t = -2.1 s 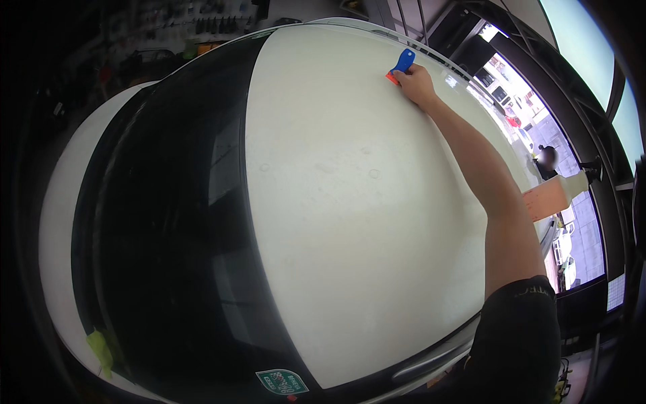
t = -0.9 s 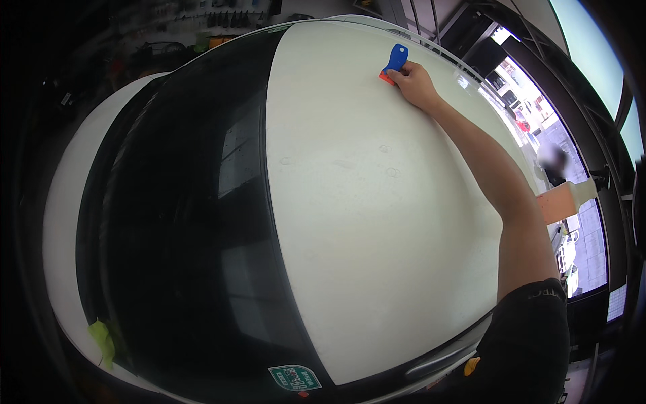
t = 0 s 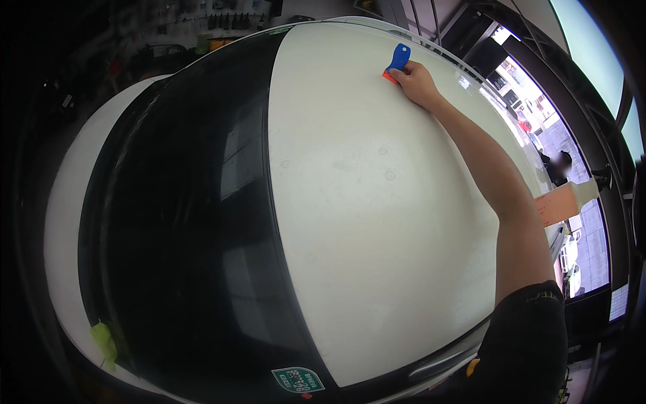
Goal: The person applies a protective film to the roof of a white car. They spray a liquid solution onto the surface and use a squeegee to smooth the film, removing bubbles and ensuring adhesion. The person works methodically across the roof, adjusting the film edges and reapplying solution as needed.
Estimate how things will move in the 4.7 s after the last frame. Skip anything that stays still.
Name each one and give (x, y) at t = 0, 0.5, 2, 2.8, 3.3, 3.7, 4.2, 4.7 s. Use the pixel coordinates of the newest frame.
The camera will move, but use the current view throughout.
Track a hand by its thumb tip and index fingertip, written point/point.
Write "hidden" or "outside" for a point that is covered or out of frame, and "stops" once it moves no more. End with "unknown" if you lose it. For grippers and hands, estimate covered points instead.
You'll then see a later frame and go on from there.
blue scraper with orange blade: (398, 62) (343, 80) (290, 79) (305, 58) (326, 74) (399, 108) (392, 373) (257, 133)
left hand: outside outside outside outside (309, 402)/outside (264, 403)/outside (407, 384)/(405, 365) (272, 126)/(267, 129)
right hand: (383, 74)/(383, 75) (349, 90)/(348, 91) (293, 89)/(295, 90) (293, 83)/(300, 83) (323, 87)/(330, 82) (376, 135)/(377, 130) (408, 373)/(414, 367) (455, 324)/(460, 328)

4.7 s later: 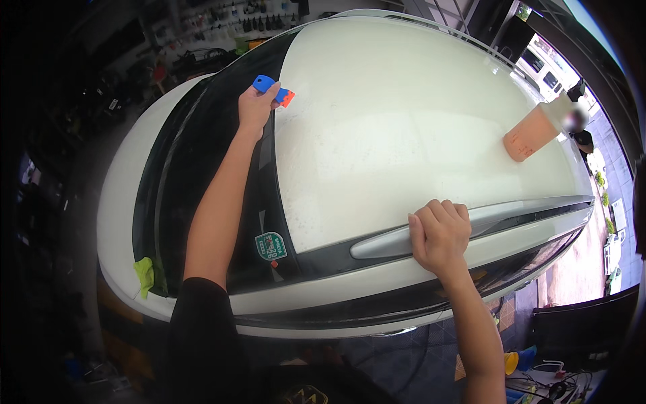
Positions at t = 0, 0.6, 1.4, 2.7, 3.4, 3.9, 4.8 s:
blue scraper with orange blade: (274, 90) (309, 49) (334, 59) (323, 71) (293, 71) (324, 99) (298, 95)
left hand: (281, 85)/(281, 88) (316, 55)/(309, 57) (337, 67)/(331, 71) (326, 80)/(321, 84) (300, 82)/(293, 89) (321, 96)/(315, 103) (308, 103)/(300, 111)
right hand: (412, 216)/(421, 225) (411, 233)/(424, 241) (411, 235)/(424, 239) (413, 223)/(424, 229) (410, 222)/(420, 228) (418, 223)/(429, 229) (419, 220)/(428, 226)

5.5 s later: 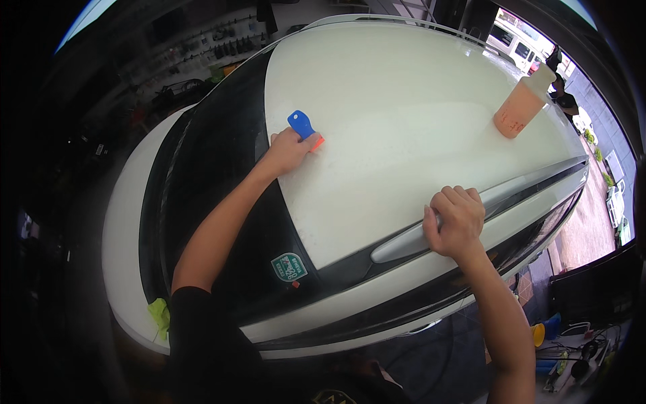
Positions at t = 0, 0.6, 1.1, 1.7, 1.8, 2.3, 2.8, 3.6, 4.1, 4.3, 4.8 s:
blue scraper with orange blade: (305, 130) (277, 132) (238, 130) (242, 141) (271, 150) (234, 103) (251, 109) (229, 106) (231, 112) (228, 100) (237, 96)
left hand: (298, 129)/(291, 140) (278, 139)/(275, 144) (256, 137)/(254, 148) (261, 150)/(257, 158) (277, 150)/(272, 159) (246, 107)/(240, 120) (259, 110)/(253, 122) (246, 110)/(238, 122) (239, 109)/(235, 126) (235, 99)/(224, 106) (245, 99)/(239, 105)
right hand: (428, 211)/(437, 215) (426, 212)/(435, 217) (420, 211)/(431, 216) (422, 209)/(432, 214) (426, 209)/(436, 214) (424, 221)/(435, 221) (427, 225)/(438, 223) (426, 229)/(436, 225) (426, 225)/(437, 223) stops

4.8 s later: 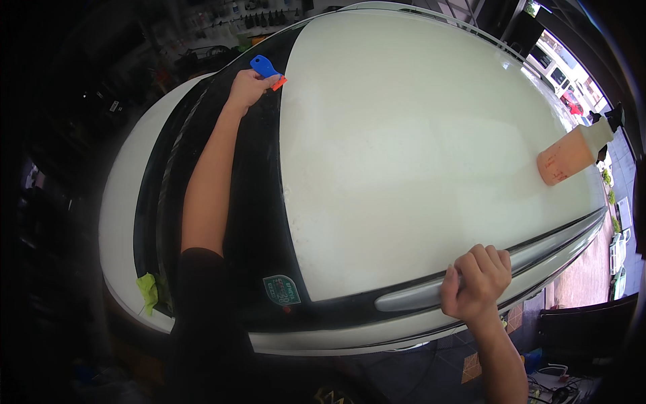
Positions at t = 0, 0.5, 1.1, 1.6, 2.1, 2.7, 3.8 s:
blue scraper with orange blade: (268, 72) (270, 79) (294, 92) (265, 76) (319, 95) (337, 111) (319, 77)
left hand: (276, 77)/(269, 83) (282, 89)/(280, 86) (298, 100)/(296, 97) (286, 86)/(283, 86) (318, 99)/(315, 99) (336, 117)/(329, 119) (341, 88)/(330, 100)

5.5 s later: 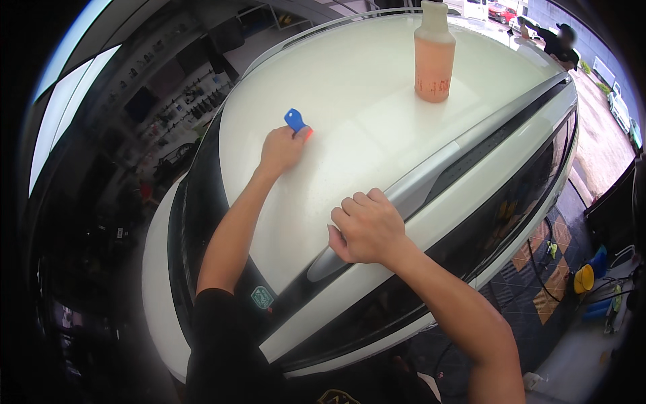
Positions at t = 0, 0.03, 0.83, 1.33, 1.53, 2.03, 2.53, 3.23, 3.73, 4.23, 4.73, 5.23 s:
blue scraper with orange blade: (298, 124) (274, 129) (342, 135) (305, 133) (289, 149) (347, 169) (292, 163) (357, 184) (297, 115) (282, 129) (300, 184) (324, 215)
left hand: (312, 134)/(302, 147) (291, 135)/(284, 150) (353, 152)/(345, 163) (307, 149)/(301, 158) (302, 160)/(303, 170) (344, 177)/(333, 181) (314, 175)/(308, 181) (349, 203)/(344, 201) (301, 311)/(296, 309) (302, 319)/(299, 316) (298, 318)/(296, 315) (294, 315)/(293, 313)
right hand: (338, 225)/(349, 227) (334, 229)/(345, 230) (345, 220)/(353, 222) (348, 221)/(356, 223) (353, 218)/(361, 221) (353, 214)/(360, 217) (353, 214)/(359, 218) (340, 204)/(347, 187) (291, 114)/(298, 112) (277, 143)/(281, 141) (298, 176)/(302, 174) (318, 202)/(325, 195)

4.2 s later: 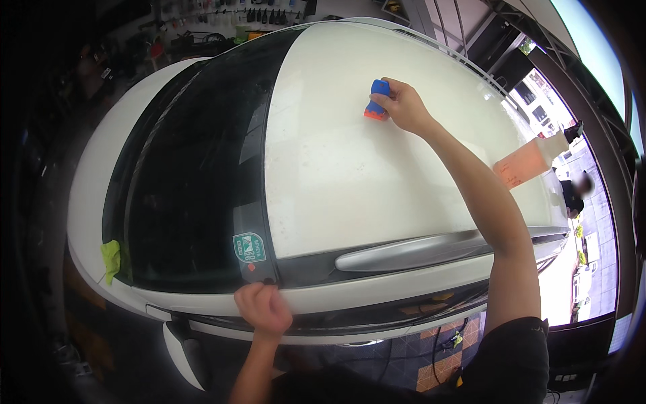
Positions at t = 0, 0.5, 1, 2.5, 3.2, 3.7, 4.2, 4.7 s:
blue scraper with orange blade: (378, 99) (367, 161) (373, 207) (387, 178) (368, 199) (366, 197) (377, 176) (373, 151)
right hand: (363, 107)/(365, 107) (373, 154)/(376, 155) (381, 192)/(387, 190) (380, 187)/(388, 191) (369, 199)/(378, 199) (359, 213)/(374, 212) (389, 171)/(395, 175) (369, 163)/(373, 164)

